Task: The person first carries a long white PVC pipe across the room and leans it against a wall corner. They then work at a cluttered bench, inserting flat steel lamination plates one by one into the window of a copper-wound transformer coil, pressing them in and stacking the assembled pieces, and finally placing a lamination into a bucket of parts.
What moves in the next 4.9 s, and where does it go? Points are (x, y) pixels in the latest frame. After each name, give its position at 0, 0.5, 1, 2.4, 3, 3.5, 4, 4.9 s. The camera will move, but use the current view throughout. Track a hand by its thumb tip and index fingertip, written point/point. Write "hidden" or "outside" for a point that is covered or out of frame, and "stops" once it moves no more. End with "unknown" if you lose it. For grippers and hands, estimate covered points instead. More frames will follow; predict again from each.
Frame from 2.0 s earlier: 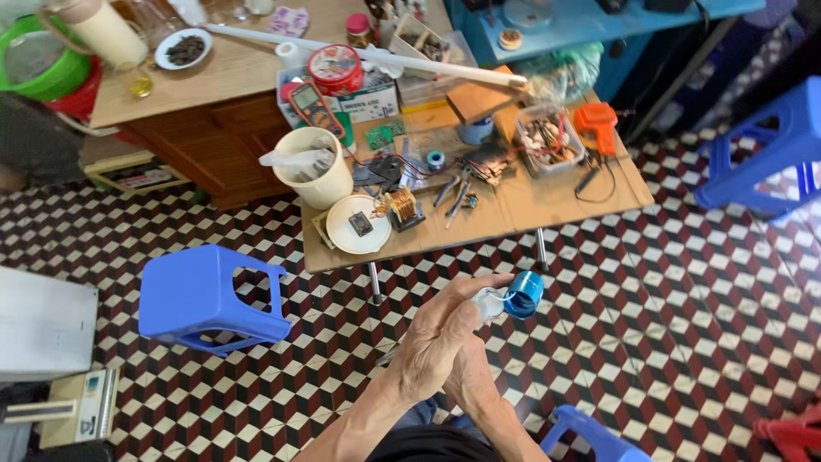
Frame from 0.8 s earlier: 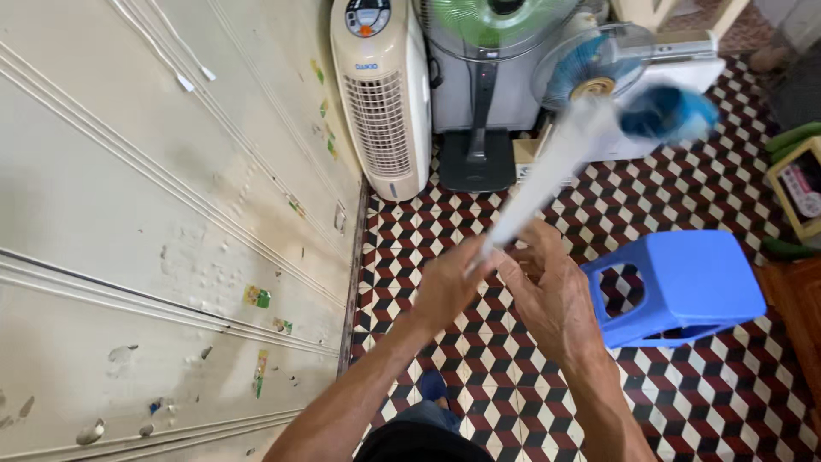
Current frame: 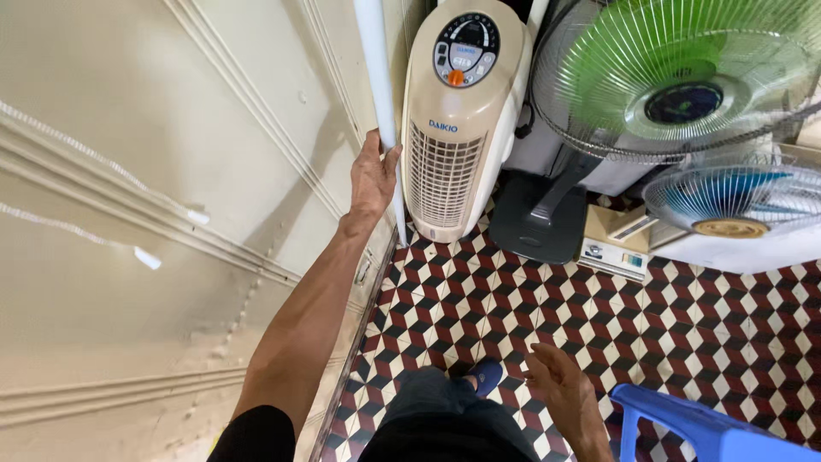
white tube with blue end fitting: (386, 131) (402, 89) (405, 41) (444, 68) (424, 56) stops
left hand: (397, 147)/(388, 139) (408, 77)/(401, 63) (410, 31)/(402, 21) (465, 84)/(456, 81) (467, 111)/(465, 112) (652, 212)/(640, 242) outside outside
right hand: (532, 361)/(535, 352) (543, 275)/(548, 275) (539, 197)/(546, 203) (543, 215)/(549, 211) (536, 193)/(534, 187) (618, 213)/(650, 219) outside outside

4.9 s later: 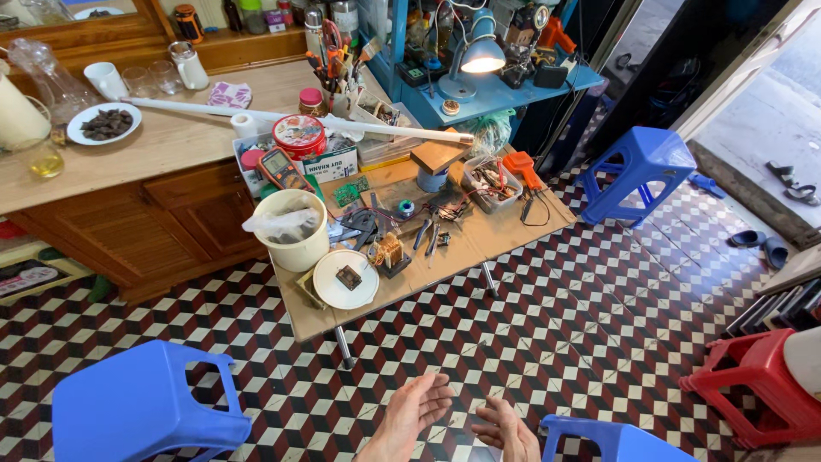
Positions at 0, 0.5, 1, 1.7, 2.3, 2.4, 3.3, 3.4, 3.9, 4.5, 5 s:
white tube with copper-coloured end cap: (301, 121) (301, 121) (301, 121) (301, 121) (307, 105) (310, 107) (302, 126) (295, 139) (309, 285) outside outside
left hand: (425, 372)/(444, 385) (466, 256)/(476, 265) (487, 196)/(494, 202) (443, 151)/(452, 159) (415, 155)/(423, 161) (414, 151)/(421, 157) (351, 84)/(355, 96) (347, 89)/(346, 98) (363, 218)/(357, 226) outside outside
right hand: (508, 399)/(490, 399) (517, 279)/(507, 283) (525, 170)/(513, 175) (491, 127)/(490, 126) (432, 139)/(425, 128) (431, 138)/(426, 129) (446, 153)/(439, 150) (440, 157)/(432, 154) (443, 249)/(419, 250) (363, 442)/(322, 451) outside

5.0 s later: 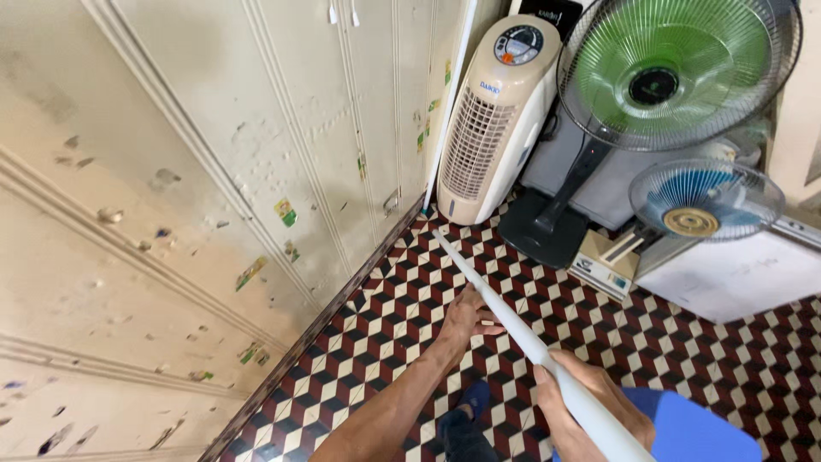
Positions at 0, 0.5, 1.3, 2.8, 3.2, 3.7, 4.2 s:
white tube with copper-coloured end cap: (494, 303) (548, 114) (477, 60) (473, 34) (463, 77) (457, 85) (457, 85)
left hand: (479, 291)/(485, 288) (532, 124)/(525, 108) (460, 101)/(456, 92) (466, 73)/(459, 82) (457, 88)/(450, 91) (452, 143)/(450, 149) (506, 201)/(512, 206)
right hand: (536, 375)/(539, 367) (662, 41)/(668, 46) outside/(488, 5) outside (499, 14)/(503, 21) (501, 99)/(503, 101) (511, 187)/(513, 198)

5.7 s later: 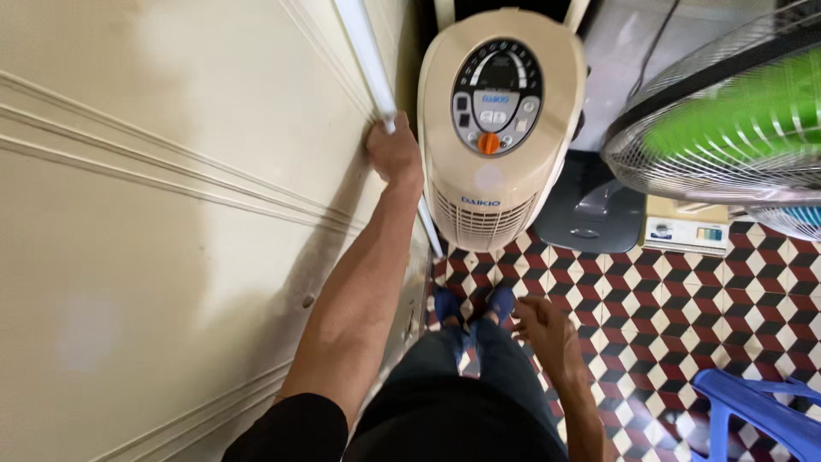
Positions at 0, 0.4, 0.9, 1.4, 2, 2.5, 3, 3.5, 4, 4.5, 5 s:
white tube with copper-coloured end cap: (393, 128) (391, 135) (393, 137) (389, 135) (384, 152) stops
left hand: (397, 111)/(390, 119) (398, 116)/(384, 129) (403, 121)/(389, 127) (397, 131)/(382, 140) (477, 252)/(473, 252) outside outside outside outside outside outside
right hand: (520, 305)/(517, 300) (540, 279)/(540, 277) (551, 289)/(550, 288) (541, 281)/(542, 280) (540, 289)/(543, 292) outside outside outside outside outside outside

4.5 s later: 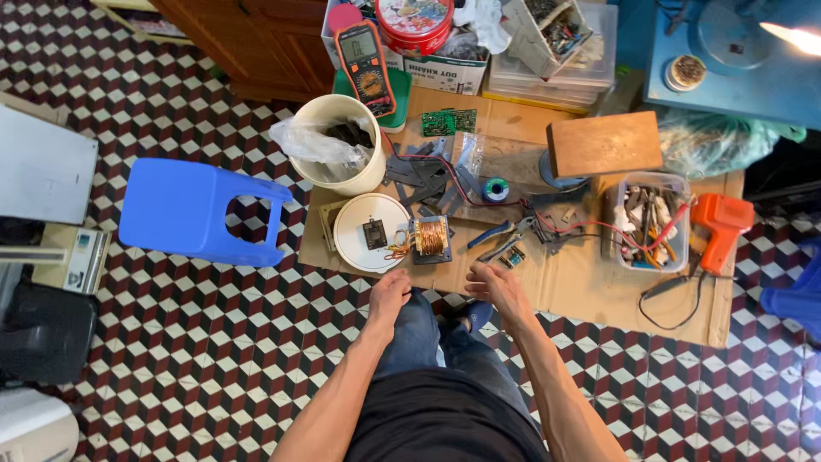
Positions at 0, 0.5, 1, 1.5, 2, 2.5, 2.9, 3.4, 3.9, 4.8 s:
copper-wound transformer: (431, 237) (428, 231) (434, 233) (617, 123) (604, 136) (590, 149) (589, 169) (593, 175) (585, 172) (568, 171)
rectangular wooden block: (604, 144) (604, 144) (604, 144) (604, 144) (604, 144) (604, 144) (604, 144) (604, 144) (604, 144) (588, 175)
left hand: (408, 274)/(410, 270) (431, 246)/(426, 238) (434, 250)/(437, 249) (611, 157)/(601, 145) (590, 164)/(590, 161) (559, 165)/(542, 139) (569, 173)/(551, 147) (581, 154)/(560, 149) (552, 160)/(519, 155) (529, 153)/(530, 153)
right hand: (480, 266)/(471, 270) (448, 223)/(442, 228) (451, 228)/(448, 228) (663, 105)/(635, 111) (654, 123)/(626, 128) (635, 141)/(624, 141) (615, 163)/(604, 164) (621, 173)/(607, 175) (666, 144)/(655, 151) (611, 156)/(589, 163)

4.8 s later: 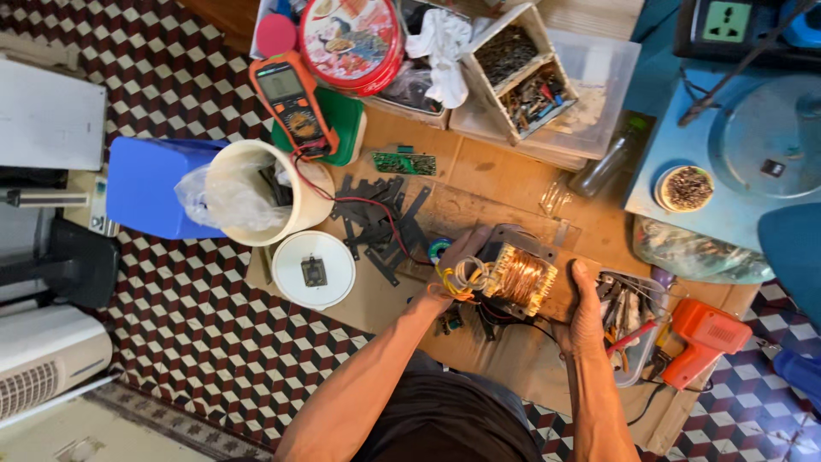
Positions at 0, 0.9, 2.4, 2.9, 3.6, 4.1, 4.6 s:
rectangular wooden block: (545, 282) (558, 294) stops
E-shaped steel lamination plate: hidden hidden (360, 297) (379, 307) (393, 330) (290, 202) (163, 123)
red and black multimeter leads: (413, 259) (413, 259) (413, 259) (413, 259) (438, 321) (385, 314) (266, 149)
left hand: (486, 235)/(495, 225) (401, 324)/(398, 313) (350, 288)/(356, 292) (366, 301)/(365, 315) (373, 318)/(387, 321) (263, 200)/(293, 210) (136, 137)/(159, 153)
right hand: (579, 266)/(562, 254) (488, 325)/(488, 326) (496, 331)/(488, 327) (476, 347)/(492, 331) (442, 338)/(450, 334) (456, 377)/(464, 368) (287, 269)/(303, 235)

